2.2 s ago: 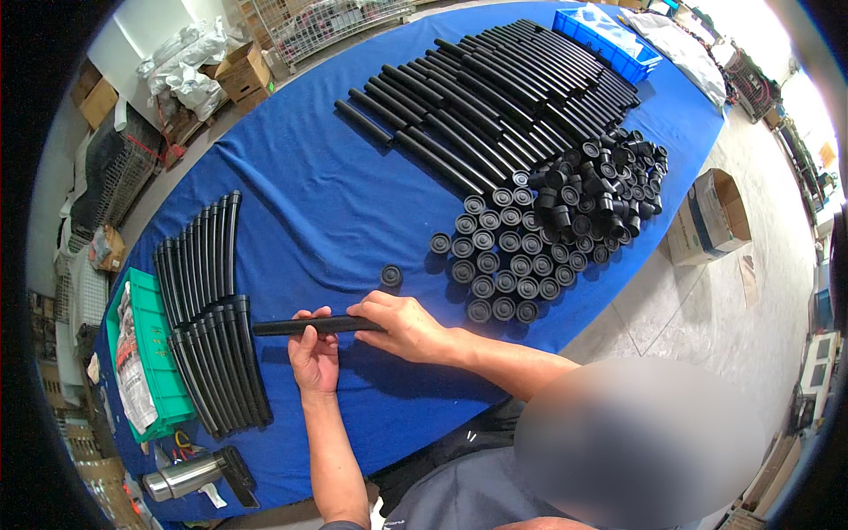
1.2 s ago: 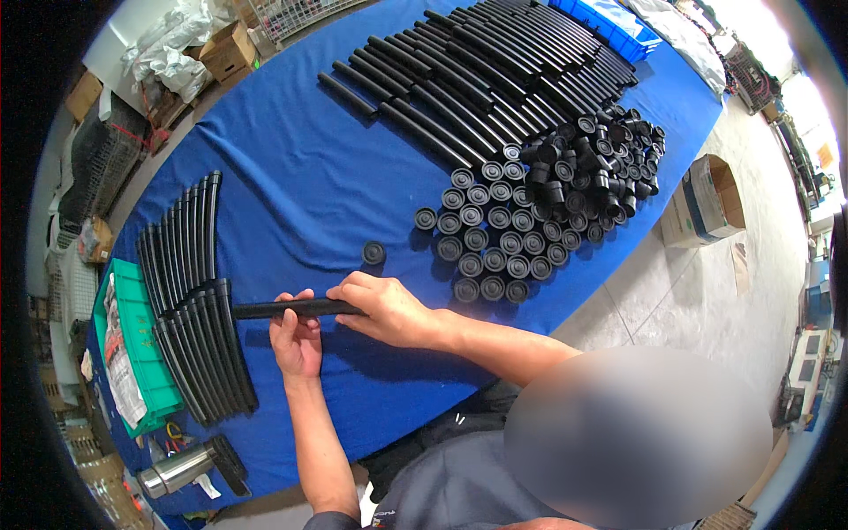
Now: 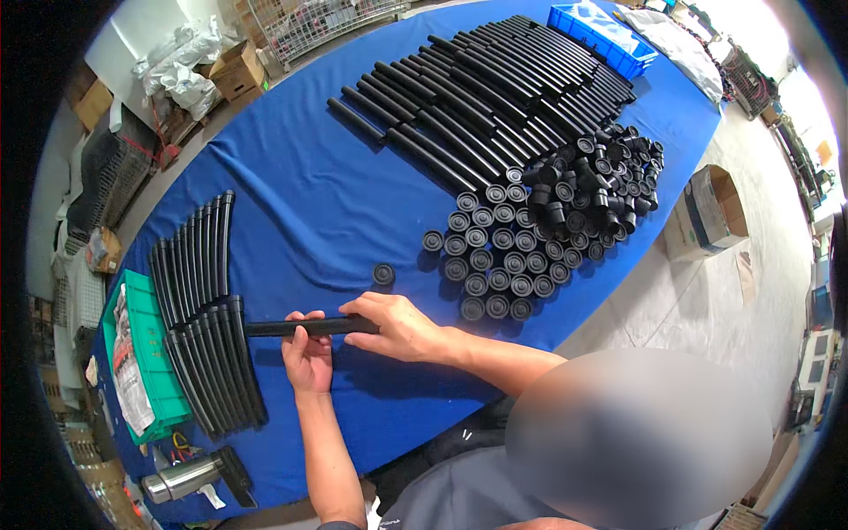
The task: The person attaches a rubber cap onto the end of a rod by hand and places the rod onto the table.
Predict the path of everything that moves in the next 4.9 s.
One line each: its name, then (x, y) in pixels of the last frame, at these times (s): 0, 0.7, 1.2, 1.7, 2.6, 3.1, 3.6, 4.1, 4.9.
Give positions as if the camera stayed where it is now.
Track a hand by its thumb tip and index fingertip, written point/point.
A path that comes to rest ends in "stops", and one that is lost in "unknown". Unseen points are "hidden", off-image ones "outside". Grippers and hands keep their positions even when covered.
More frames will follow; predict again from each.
right hand: (352, 339)/(344, 308) (353, 338)/(344, 310) (354, 333)/(348, 305) (354, 332)/(345, 308) (354, 336)/(346, 310) (356, 336)/(344, 310) (352, 335)/(346, 308) (359, 343)/(351, 324) (357, 342)/(350, 320)

